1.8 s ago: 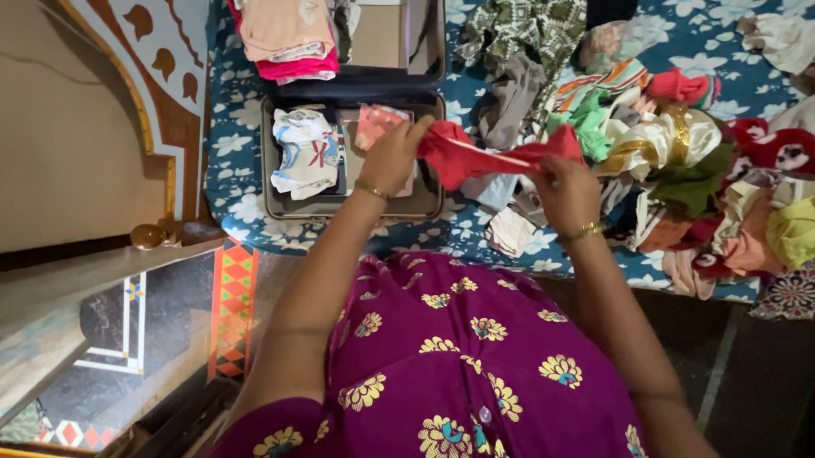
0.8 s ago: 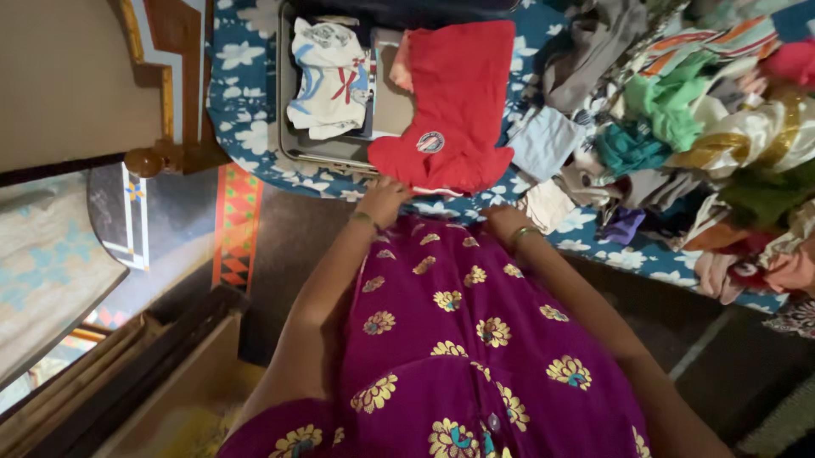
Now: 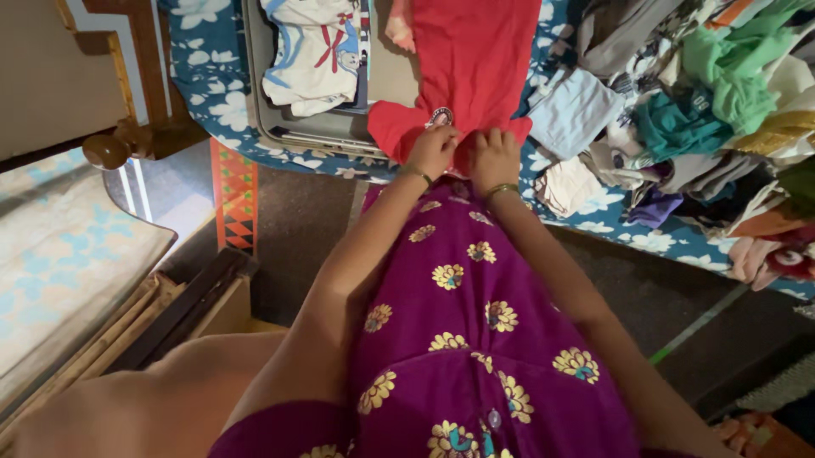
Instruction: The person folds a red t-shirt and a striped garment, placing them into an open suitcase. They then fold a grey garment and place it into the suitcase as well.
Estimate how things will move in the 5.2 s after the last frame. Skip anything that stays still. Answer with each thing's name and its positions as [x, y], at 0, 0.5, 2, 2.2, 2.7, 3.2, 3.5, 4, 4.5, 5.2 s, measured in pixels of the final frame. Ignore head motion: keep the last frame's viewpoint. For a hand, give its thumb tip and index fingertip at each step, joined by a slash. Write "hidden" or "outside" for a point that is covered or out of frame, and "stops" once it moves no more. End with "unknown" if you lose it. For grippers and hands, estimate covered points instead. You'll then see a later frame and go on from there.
red t-shirt: [469, 64] [473, 63] [520, 156] [516, 172] [513, 186] [515, 197] [513, 197] [499, 193] [491, 200] [488, 200]
left hand: [456, 139]/[457, 133] [461, 141]/[460, 137] [524, 233]/[520, 217] [524, 239]/[520, 224] [522, 253]/[520, 239] [526, 264]/[519, 247] [520, 252]/[509, 242] [515, 234]/[512, 226] [511, 228]/[505, 226] [514, 248]/[506, 237]
right hand: [471, 153]/[478, 137] [475, 149]/[478, 144] [539, 218]/[540, 212] [532, 220]/[537, 212] [535, 229]/[563, 233] [534, 244]/[554, 254] [521, 253]/[540, 252] [532, 249]/[557, 262] [526, 253]/[547, 257] [531, 241]/[561, 243]

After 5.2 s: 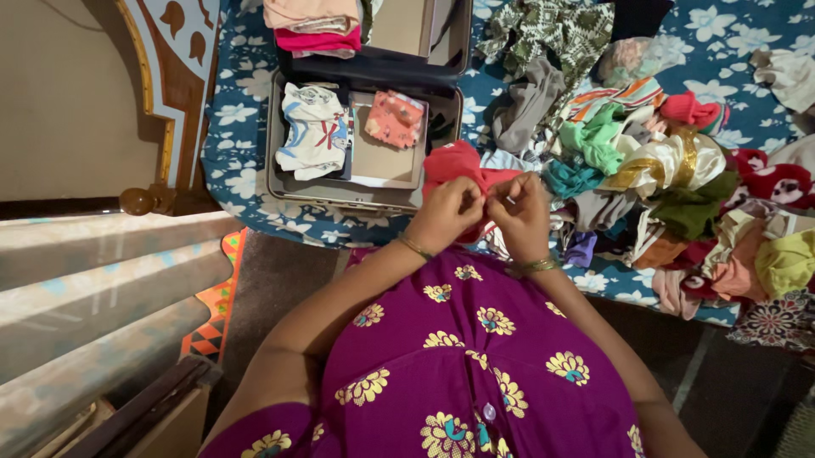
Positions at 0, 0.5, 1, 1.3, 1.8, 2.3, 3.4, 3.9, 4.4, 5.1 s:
red t-shirt: [458, 169] [457, 165] [462, 167] [456, 157] [478, 192] [476, 160] [482, 172] [483, 170] [462, 170] [464, 186]
left hand: [481, 202]/[474, 198] [491, 219]/[487, 201] [484, 196]/[479, 193] [483, 198]/[478, 198] [470, 164]/[473, 178] [466, 156]/[473, 159] [476, 185]/[474, 180] [479, 186]/[477, 176] [481, 213]/[486, 201] [476, 243]/[477, 234]
right hand: [492, 197]/[511, 192] [498, 203]/[513, 195] [489, 201]/[508, 186] [493, 196]/[509, 190] [487, 208]/[497, 180] [483, 194]/[492, 172] [510, 190]/[519, 182] [502, 192]/[508, 183] [491, 214]/[498, 209] [485, 241]/[495, 233]

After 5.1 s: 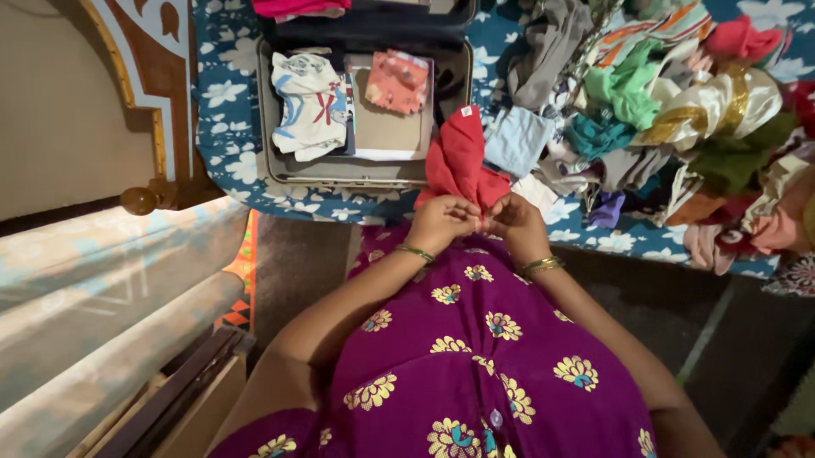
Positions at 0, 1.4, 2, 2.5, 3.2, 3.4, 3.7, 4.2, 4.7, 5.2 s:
red t-shirt: [458, 163] [463, 153] [470, 149] [472, 144] [481, 135] [474, 143] [488, 150] [491, 119] [523, 140] [522, 115]
left hand: [475, 224]/[475, 214] [486, 211]/[483, 204] [489, 197]/[485, 186] [489, 191]/[485, 181] [496, 184]/[487, 177] [488, 176]/[486, 180] [473, 149]/[470, 160] [471, 135]/[472, 108] [487, 153]/[480, 116] [499, 124]/[493, 110]
right hand: [484, 221]/[494, 212] [490, 203]/[504, 186] [497, 187]/[516, 172] [499, 178]/[504, 167] [508, 171]/[516, 165] [501, 175]/[512, 167] [505, 172]/[511, 151] [538, 115]/[526, 111] [611, 104]/[609, 115] [571, 112]/[555, 101]

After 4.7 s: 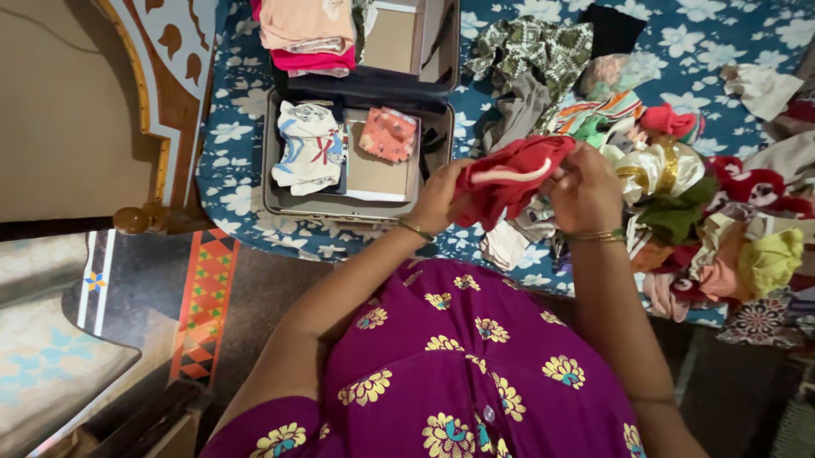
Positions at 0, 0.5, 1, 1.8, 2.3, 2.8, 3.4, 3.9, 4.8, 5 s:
red t-shirt: [507, 181] [507, 158] [460, 161] [469, 151] [497, 215] [481, 187] [481, 195] [490, 187] [486, 184] [499, 192]
left hand: [477, 192]/[471, 161] [489, 157]/[484, 148] [467, 128]/[451, 135] [392, 113]/[379, 97] [510, 191]/[520, 157] [491, 166]/[487, 165] [488, 166]/[484, 166] [480, 162]/[477, 158] [474, 161]/[474, 153] [478, 173]/[471, 159]
right hand: [577, 154]/[576, 162] [546, 162]/[533, 153] [476, 172]/[480, 161] [572, 161]/[569, 171] [531, 180]/[527, 181] [497, 218]/[509, 199] [498, 214]/[511, 201] [543, 203]/[532, 200] [545, 166]/[543, 156] [567, 162]/[565, 150]

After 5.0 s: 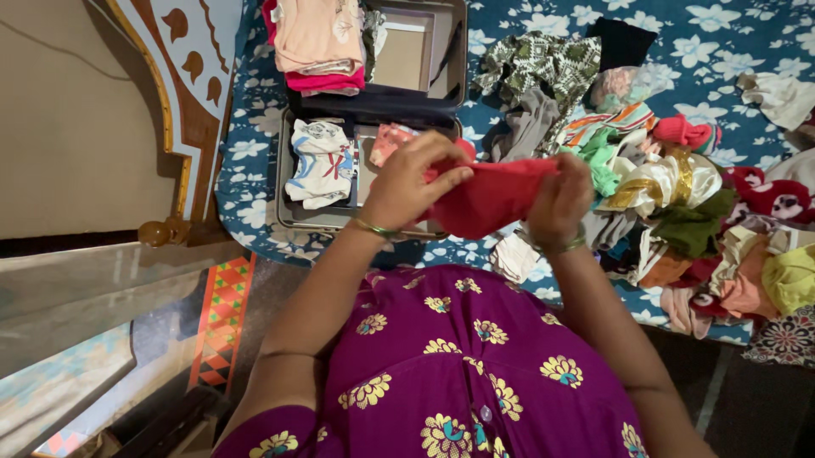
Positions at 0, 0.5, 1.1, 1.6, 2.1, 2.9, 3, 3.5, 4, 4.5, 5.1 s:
red t-shirt: [490, 195] [532, 157] [496, 174] [509, 209] [514, 182] [466, 166] [474, 165] [479, 160] [480, 178] [486, 214] [557, 193]
left hand: [468, 177]/[462, 163] [421, 162]/[401, 134] [484, 182]/[490, 120] [505, 196]/[541, 166] [499, 152]/[489, 148] [468, 133]/[459, 122] [470, 127]/[465, 122] [445, 103]/[433, 84] [428, 138]/[419, 146] [434, 163]/[413, 174] [526, 157]/[529, 151]
right hand: [557, 164]/[554, 152] [678, 147]/[681, 135] [568, 161]/[566, 155] [564, 194]/[555, 189] [571, 169]/[573, 162] [465, 206]/[476, 178] [458, 206]/[487, 173] [552, 187]/[540, 170] [547, 194]/[543, 182] [532, 234]/[545, 223] [640, 213]/[648, 183]

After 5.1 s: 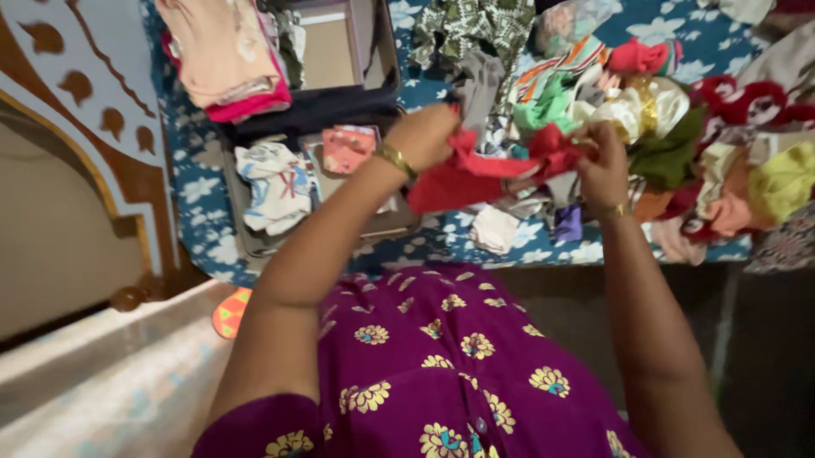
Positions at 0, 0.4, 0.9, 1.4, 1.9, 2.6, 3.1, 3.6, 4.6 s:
red t-shirt: [490, 169] [564, 48] [520, 90] [530, 80] [520, 101] [519, 86] [514, 100] [510, 102] [499, 123]
orange, white and green striped garment: [560, 66] [560, 66] [560, 66] [560, 66] [560, 66] outside outside [732, 29] [586, 193]
left hand: [447, 143]/[449, 135] [496, 66]/[495, 55] [483, 183]/[487, 172] [494, 107]/[490, 109] [498, 45]/[497, 46] [486, 42]/[483, 37] [473, 71]/[457, 65] [493, 150]/[469, 146] [458, 164]/[436, 164]
right hand: [582, 167]/[580, 135] [660, 60]/[645, 21] [559, 172]/[546, 166] [548, 115]/[543, 99] [546, 53]/[552, 41] [559, 71]/[556, 60] [648, 40]/[654, 29] [743, 82]/[730, 72] [584, 208]/[573, 204]

